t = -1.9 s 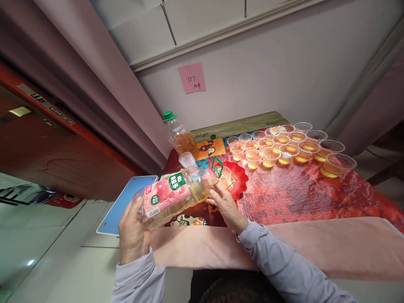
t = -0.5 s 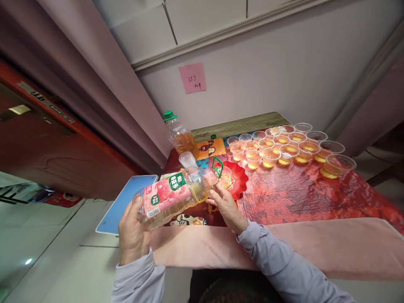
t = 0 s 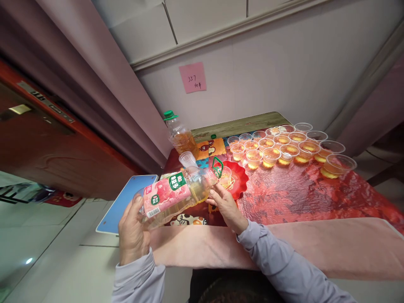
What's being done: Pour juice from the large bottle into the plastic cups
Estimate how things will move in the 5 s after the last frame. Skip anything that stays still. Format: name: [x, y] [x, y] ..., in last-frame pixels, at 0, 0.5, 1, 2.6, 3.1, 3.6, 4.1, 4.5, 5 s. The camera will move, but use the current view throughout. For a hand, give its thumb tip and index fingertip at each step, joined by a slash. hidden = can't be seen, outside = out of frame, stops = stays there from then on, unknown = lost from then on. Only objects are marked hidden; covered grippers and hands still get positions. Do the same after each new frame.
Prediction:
large juice bottle with pink label: [177, 194] [177, 194] [177, 194] [178, 192] [169, 192] [159, 193] [156, 194] stops
clear plastic cup: [224, 178] [224, 178] [224, 178] [224, 178] [224, 178] [224, 177] [220, 177] [265, 162] [312, 164]
left hand: [145, 195]/[145, 193] [144, 196]/[144, 193] [144, 195]/[143, 193] [149, 201]/[158, 193] [144, 214]/[157, 198] [141, 216]/[153, 194] [141, 211]/[151, 191] [142, 212]/[150, 195] [142, 212]/[151, 197]
right hand: [209, 189]/[205, 181] [208, 189]/[205, 181] [208, 189]/[205, 181] [209, 193]/[208, 179] [215, 183]/[216, 176] [219, 181]/[225, 167] [214, 184]/[220, 170] [253, 167]/[264, 157] [303, 162]/[315, 156]

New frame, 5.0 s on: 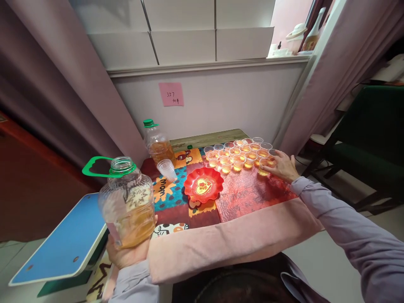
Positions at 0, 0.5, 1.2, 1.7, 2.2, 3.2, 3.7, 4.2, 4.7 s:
large juice bottle with pink label: [128, 206] [128, 206] [134, 208] [135, 208] [136, 209] [131, 209] [130, 207] [128, 208] [140, 205]
clear plastic cup: hidden hidden hidden [164, 172] [166, 171] [168, 157] [204, 184] stops
right hand: [261, 165]/[268, 161] [260, 163]/[267, 160] [189, 167]/[187, 166] [165, 173]/[166, 176] [168, 173]/[170, 172] [176, 160]/[174, 161] [208, 183]/[207, 185] [208, 184]/[204, 174] [204, 180]/[204, 173]

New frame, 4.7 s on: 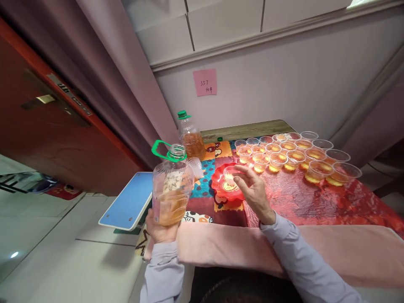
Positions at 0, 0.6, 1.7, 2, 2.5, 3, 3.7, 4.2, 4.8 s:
large juice bottle with pink label: [172, 189] [185, 192] [184, 189] stops
left hand: [150, 209]/[161, 195] [149, 203]/[154, 197] [151, 189]/[152, 186] [151, 187]/[151, 185] [152, 185]/[151, 184] [153, 184]/[152, 184] [154, 183]/[152, 183] stops
right hand: [233, 177]/[233, 168] [218, 194]/[216, 177] [216, 195]/[212, 180] stops

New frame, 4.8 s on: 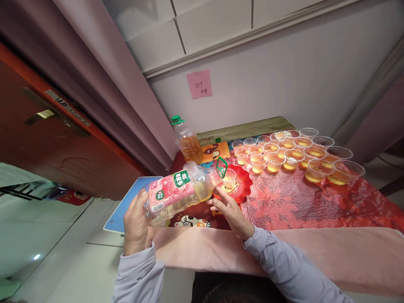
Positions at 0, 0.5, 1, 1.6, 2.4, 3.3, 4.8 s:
large juice bottle with pink label: [181, 193] [181, 193] [181, 192] [181, 193] [181, 192] [181, 192] [165, 194]
left hand: [151, 191]/[149, 191] [150, 191]/[148, 190] [150, 191]/[149, 190] [151, 191]/[149, 190] [151, 190]/[149, 189] [150, 191]/[150, 191] [148, 215]/[160, 193]
right hand: [210, 199]/[207, 186] [210, 199]/[208, 183] [212, 199]/[208, 184] [211, 199]/[208, 183] [212, 198]/[208, 184] [212, 199]/[209, 183] [223, 182]/[230, 169]

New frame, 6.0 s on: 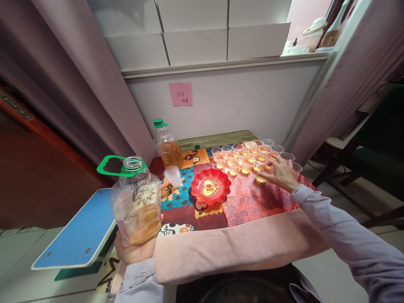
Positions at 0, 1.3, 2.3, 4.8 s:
clear plastic cup: hidden [172, 178] [171, 162] [211, 184]
right hand: [257, 171]/[264, 166] [177, 180]/[173, 176] [174, 164]/[174, 165] [213, 186]/[213, 170]

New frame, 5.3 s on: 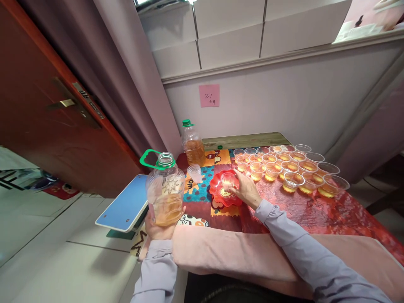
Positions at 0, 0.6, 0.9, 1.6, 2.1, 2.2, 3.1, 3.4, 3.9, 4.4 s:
large juice bottle with pink label: [165, 192] [177, 192] [180, 192] [183, 187] [185, 184] stops
left hand: [148, 208]/[163, 195] [146, 203]/[155, 196] [144, 201]/[149, 196] [152, 186]/[156, 186] [159, 180]/[158, 181] [159, 180]/[158, 180] [156, 180]/[154, 181] stops
right hand: [228, 187]/[232, 170] [212, 189]/[211, 180] [213, 191]/[210, 180] [213, 195]/[210, 184] [214, 192]/[212, 181] stops

